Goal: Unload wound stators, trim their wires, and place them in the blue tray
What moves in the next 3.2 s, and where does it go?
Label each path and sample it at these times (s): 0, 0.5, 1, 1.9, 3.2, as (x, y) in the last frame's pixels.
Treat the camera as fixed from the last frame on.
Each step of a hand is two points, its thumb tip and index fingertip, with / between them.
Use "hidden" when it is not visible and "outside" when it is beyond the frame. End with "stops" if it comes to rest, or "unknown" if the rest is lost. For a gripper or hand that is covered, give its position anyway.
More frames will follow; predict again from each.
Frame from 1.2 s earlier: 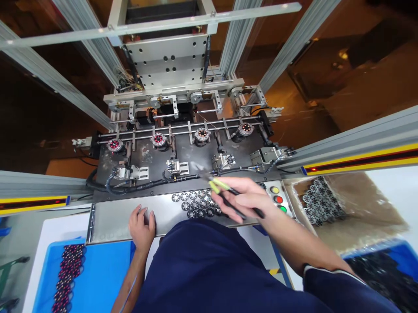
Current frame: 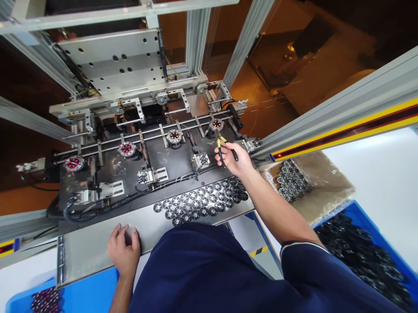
yellow and black wire cutters: (221, 143) (221, 148) (219, 146) (219, 145) (145, 225)
left hand: (135, 228)/(129, 224) (135, 229)/(128, 224) (135, 229)/(128, 225) (136, 229)/(128, 225) (136, 245)/(139, 235)
right hand: (224, 142)/(220, 142) (225, 147)/(218, 144) (224, 145)/(218, 143) (220, 145)/(217, 142) (144, 225)/(139, 214)

